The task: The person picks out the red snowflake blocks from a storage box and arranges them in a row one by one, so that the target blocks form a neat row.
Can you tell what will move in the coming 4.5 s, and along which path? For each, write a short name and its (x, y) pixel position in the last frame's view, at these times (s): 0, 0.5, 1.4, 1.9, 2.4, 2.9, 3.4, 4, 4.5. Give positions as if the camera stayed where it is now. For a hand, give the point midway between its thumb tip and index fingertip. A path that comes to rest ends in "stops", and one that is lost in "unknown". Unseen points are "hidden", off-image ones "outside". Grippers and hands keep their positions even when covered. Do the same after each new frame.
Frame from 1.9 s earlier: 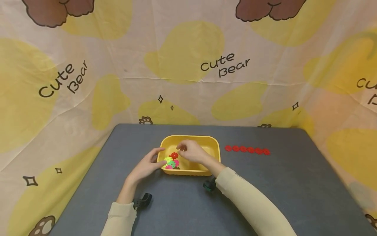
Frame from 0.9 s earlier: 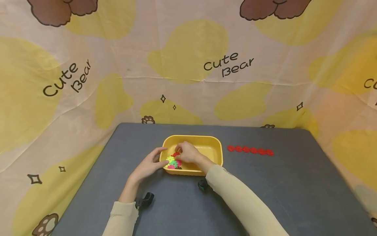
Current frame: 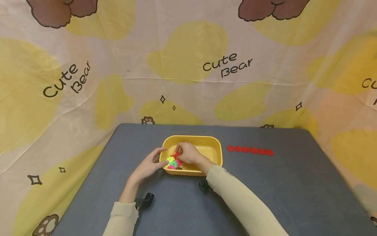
red snowflake block: (178, 153) (180, 152) (198, 152) (214, 150) (238, 145) (262, 145) (275, 147) (279, 152) (278, 153)
right hand: (174, 156) (177, 154) (196, 153) (211, 150) (234, 146) (259, 144) (272, 146) (275, 150) (277, 149)

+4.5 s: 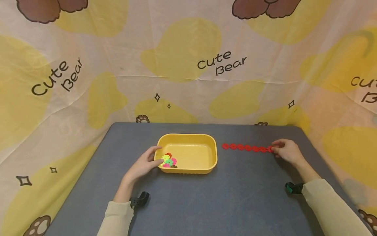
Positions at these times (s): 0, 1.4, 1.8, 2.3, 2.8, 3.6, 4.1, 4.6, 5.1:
right hand: (270, 146) (232, 145) (218, 143) (199, 142) (184, 145) (167, 149) (165, 154) stops

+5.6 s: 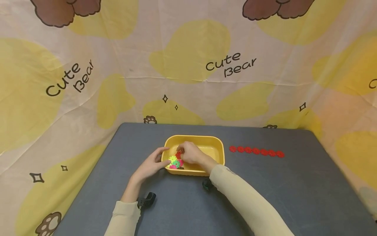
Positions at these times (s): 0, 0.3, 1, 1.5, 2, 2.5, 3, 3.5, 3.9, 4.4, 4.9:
red snowflake block: (178, 155) (180, 155) (188, 152) (199, 151) (214, 151) (237, 154) (260, 153) (278, 154) (285, 153) (289, 154) hidden
right hand: (177, 155) (180, 153) (187, 151) (198, 150) (214, 150) (236, 153) (260, 151) (278, 151) (285, 151) (289, 152) unknown

